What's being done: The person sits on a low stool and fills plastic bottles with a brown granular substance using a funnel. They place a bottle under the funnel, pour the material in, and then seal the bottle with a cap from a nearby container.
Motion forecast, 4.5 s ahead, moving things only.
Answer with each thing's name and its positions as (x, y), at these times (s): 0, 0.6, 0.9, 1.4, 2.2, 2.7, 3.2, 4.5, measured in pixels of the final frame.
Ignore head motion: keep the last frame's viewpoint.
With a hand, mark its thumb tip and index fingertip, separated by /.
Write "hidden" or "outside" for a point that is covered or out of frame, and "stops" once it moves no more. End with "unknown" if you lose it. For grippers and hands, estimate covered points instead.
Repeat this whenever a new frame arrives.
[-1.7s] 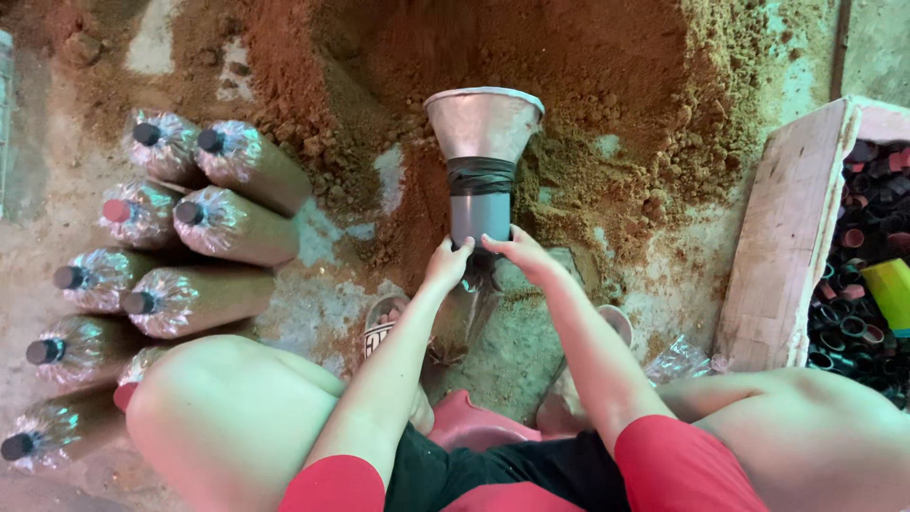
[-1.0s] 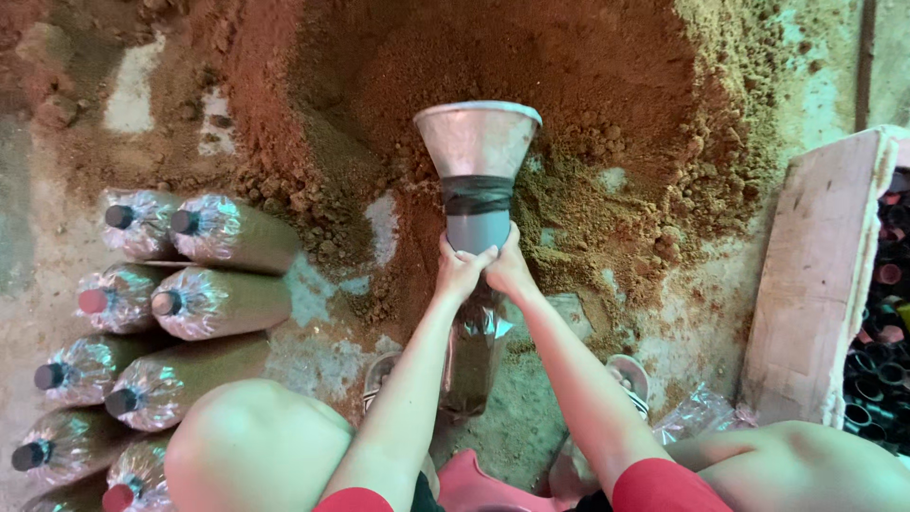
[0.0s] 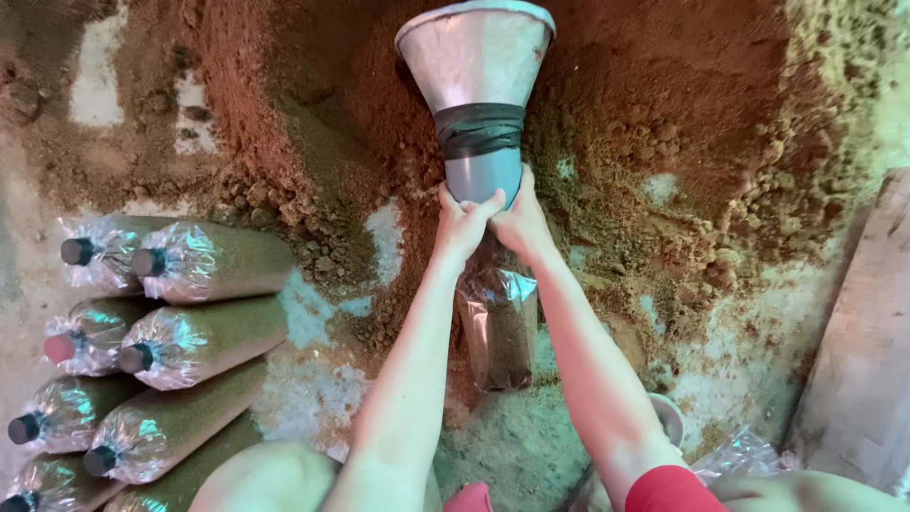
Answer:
metal funnel with taped gray pipe: (478, 105) (477, 99) (481, 81) (553, 102) (559, 332) (642, 353) (473, 235) (422, 151)
clear bottle-shaped plastic bag: (498, 316) (498, 304) (505, 285) (512, 337) (523, 475) (521, 491) (503, 426) (484, 346)
left hand: (504, 190)/(444, 183) (501, 176)/(447, 165) (515, 171)/(445, 134) (571, 273)/(460, 145) outside/(397, 370) outside/(449, 367) (510, 324)/(443, 287) (440, 222)/(404, 219)
right hand: (471, 204)/(516, 160) (470, 202)/(510, 151) (474, 201)/(532, 121) (498, 254)/(625, 147) (522, 449)/(681, 348) (528, 445)/(719, 364) (477, 392)/(532, 304) (429, 248)/(476, 190)

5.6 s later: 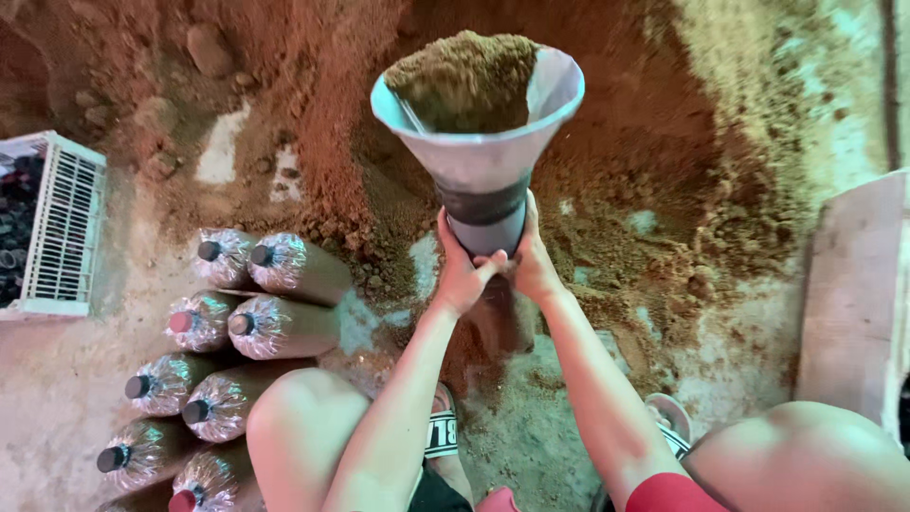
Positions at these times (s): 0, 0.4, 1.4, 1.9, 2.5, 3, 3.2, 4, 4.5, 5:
metal funnel with taped gray pipe: (481, 159) (525, 157) (568, 197) (600, 205) (801, 172) (669, 257) (666, 275) (636, 231) (626, 172) (622, 149)
clear bottle-shaped plastic bag: (500, 313) (521, 314) (527, 324) (532, 329) (533, 296) stops
left hand: (503, 248)/(444, 200) (533, 285)/(462, 215) (517, 291)/(500, 239) (530, 294)/(514, 233) (521, 276)/(514, 233) (531, 268)/(531, 232) (530, 251)/(524, 220) (483, 212)/(515, 214) (457, 209)/(499, 215) (469, 209)/(508, 212)
right hand: (469, 254)/(526, 180) (513, 284)/(559, 221) (526, 304)/(595, 222) (537, 307)/(608, 221) (683, 235)/(766, 226) (627, 310)/(670, 291) (632, 332)/(672, 309) (607, 271)/(660, 258) (603, 216)/(649, 198) (596, 200)/(644, 184)

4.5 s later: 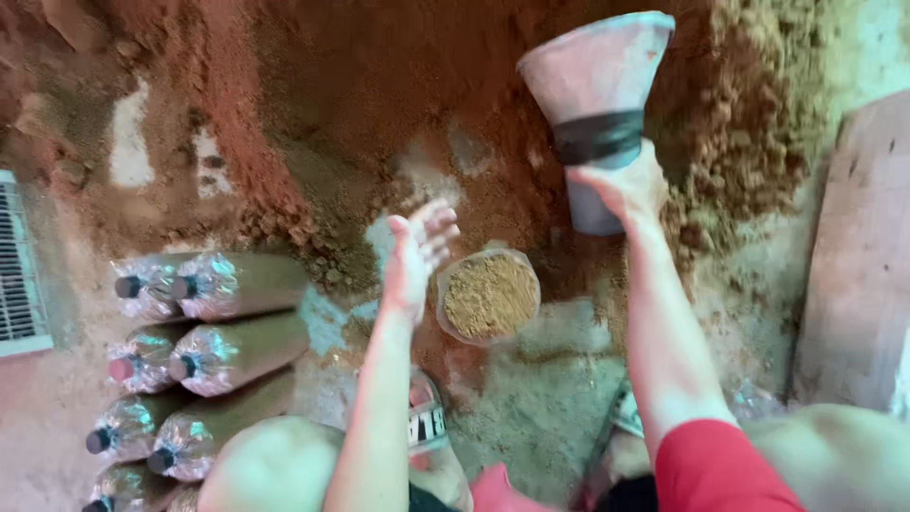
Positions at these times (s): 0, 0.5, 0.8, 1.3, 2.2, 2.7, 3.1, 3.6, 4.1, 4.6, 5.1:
metal funnel with taped gray pipe: (597, 119) (586, 101) (577, 49) (442, 218) (488, 221) (477, 226) (465, 240) (499, 222) (516, 235) (815, 174) (632, 231)
clear bottle-shaped plastic bag: (486, 296) (486, 296) (486, 296) (486, 296) (495, 308) (493, 305) (489, 307) (494, 301) (497, 286) (499, 263) (500, 259)
left hand: (387, 213)/(446, 200) (394, 223)/(452, 203) (430, 244)/(469, 209) (431, 363)/(418, 266) (437, 318)/(409, 251) (410, 298)/(412, 250) (404, 301)/(412, 253) (408, 285)/(425, 257) (431, 291)/(437, 272) (435, 301)/(436, 283) (443, 306)/(442, 304)
right hand: (572, 180)/(628, 146) (557, 172)/(618, 138) (523, 163)/(610, 81) (427, 276)/(513, 193) (459, 282)/(534, 176) (460, 299)/(525, 197) (458, 320)/(524, 208) (459, 322)/(481, 265) (464, 331)/(485, 273) (651, 232)/(689, 194) (589, 289)/(648, 261)

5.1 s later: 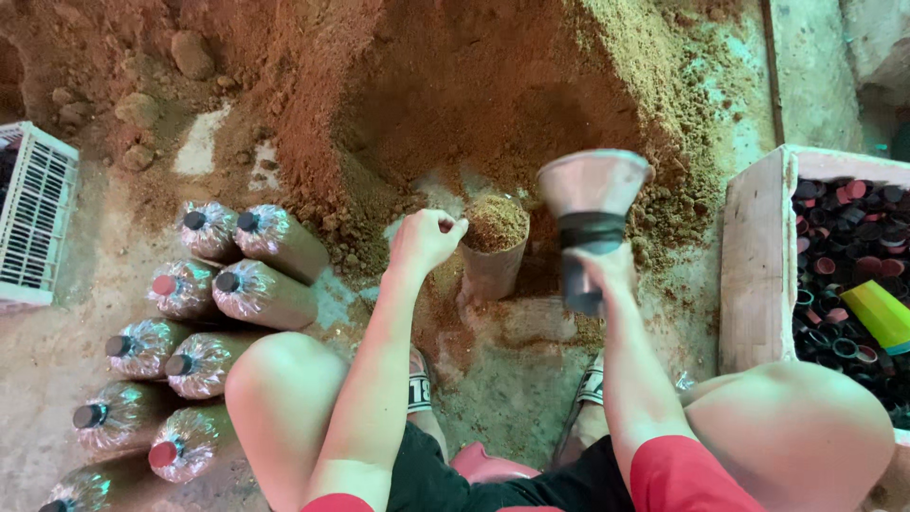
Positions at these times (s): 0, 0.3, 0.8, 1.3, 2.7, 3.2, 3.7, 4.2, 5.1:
clear bottle-shaped plastic bag: (493, 245) (493, 246) (492, 251) (488, 253) (492, 251) (483, 231) (483, 256) (480, 235) (483, 262)
left hand: (463, 226)/(458, 234) (459, 228)/(459, 237) (466, 235)/(468, 244) (465, 237)/(467, 247) (463, 240)/(455, 256) (449, 210)/(435, 234) (459, 219)/(445, 265) (450, 222)/(442, 246) (478, 271)/(453, 288)
right hand: (561, 259)/(603, 251) (568, 227)/(598, 206) (481, 274)/(477, 232) (498, 247)/(511, 200) (529, 224)/(534, 236) (532, 210)/(527, 225) (508, 225)/(528, 234) (515, 210)/(520, 230) (506, 230)/(521, 240)

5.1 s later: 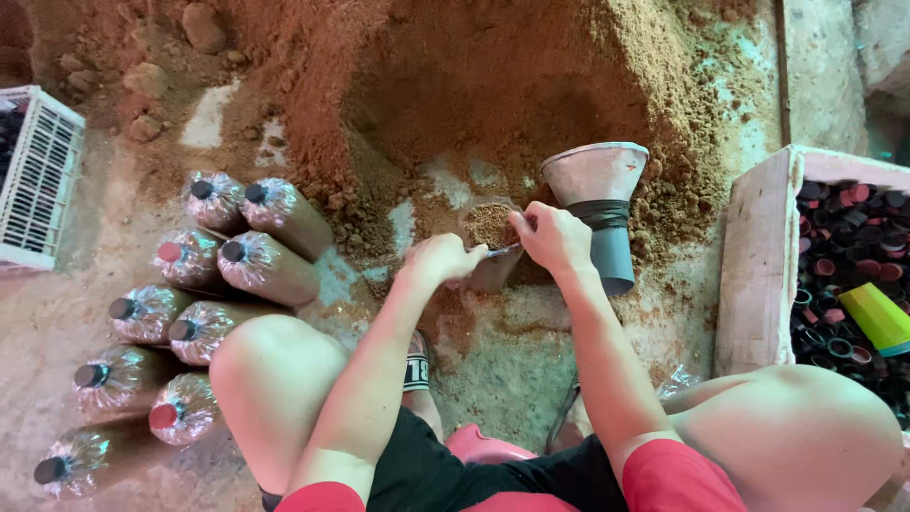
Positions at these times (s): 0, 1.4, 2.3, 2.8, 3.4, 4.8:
left hand: (486, 252)/(459, 270) (478, 253)/(459, 265) (474, 213)/(457, 247) (459, 229)/(449, 245) (464, 237)/(452, 255) (499, 212)/(450, 246)
right hand: (515, 214)/(529, 226) (523, 215)/(537, 230) (525, 213)/(547, 221) (523, 217)/(540, 236) (535, 233)/(547, 250) (517, 216)/(548, 230)

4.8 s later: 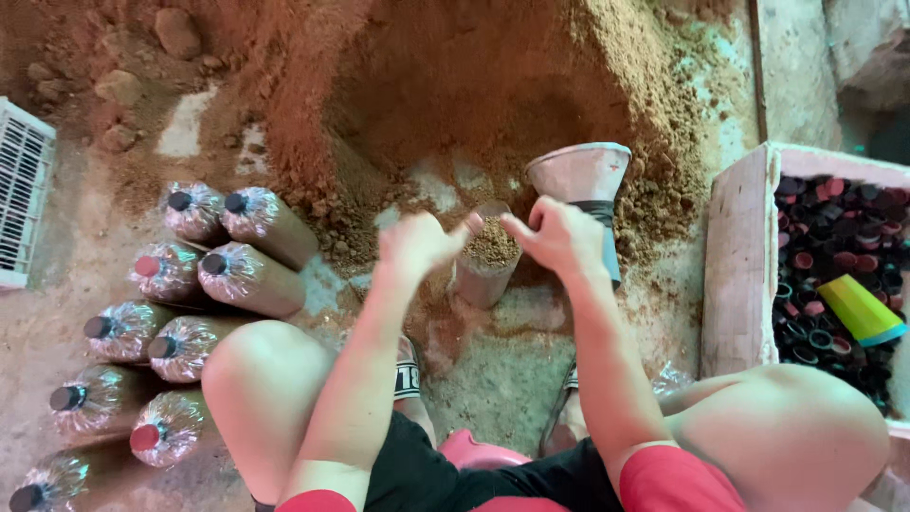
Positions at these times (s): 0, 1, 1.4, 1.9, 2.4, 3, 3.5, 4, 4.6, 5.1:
clear bottle-shaped plastic bag: (488, 256) (484, 247) (480, 253) (487, 221) (484, 255) (486, 223) (482, 257) (482, 239) (481, 242) (486, 249)
left hand: (485, 217)/(437, 252) (437, 210)/(430, 237) (454, 255)/(445, 270) (451, 197)/(438, 227) (464, 213)/(433, 254) (445, 203)/(429, 232) (458, 217)/(425, 267) (445, 216)/(432, 242) (445, 190)/(449, 213) (485, 230)/(464, 238)
right hand: (503, 221)/(535, 233) (538, 200)/(561, 220) (512, 226)/(524, 240) (533, 203)/(542, 225) (518, 207)/(543, 225) (535, 201)/(543, 223) (519, 199)/(543, 220) (521, 206)/(534, 228) (519, 233)/(529, 207) (511, 213)/(534, 203)

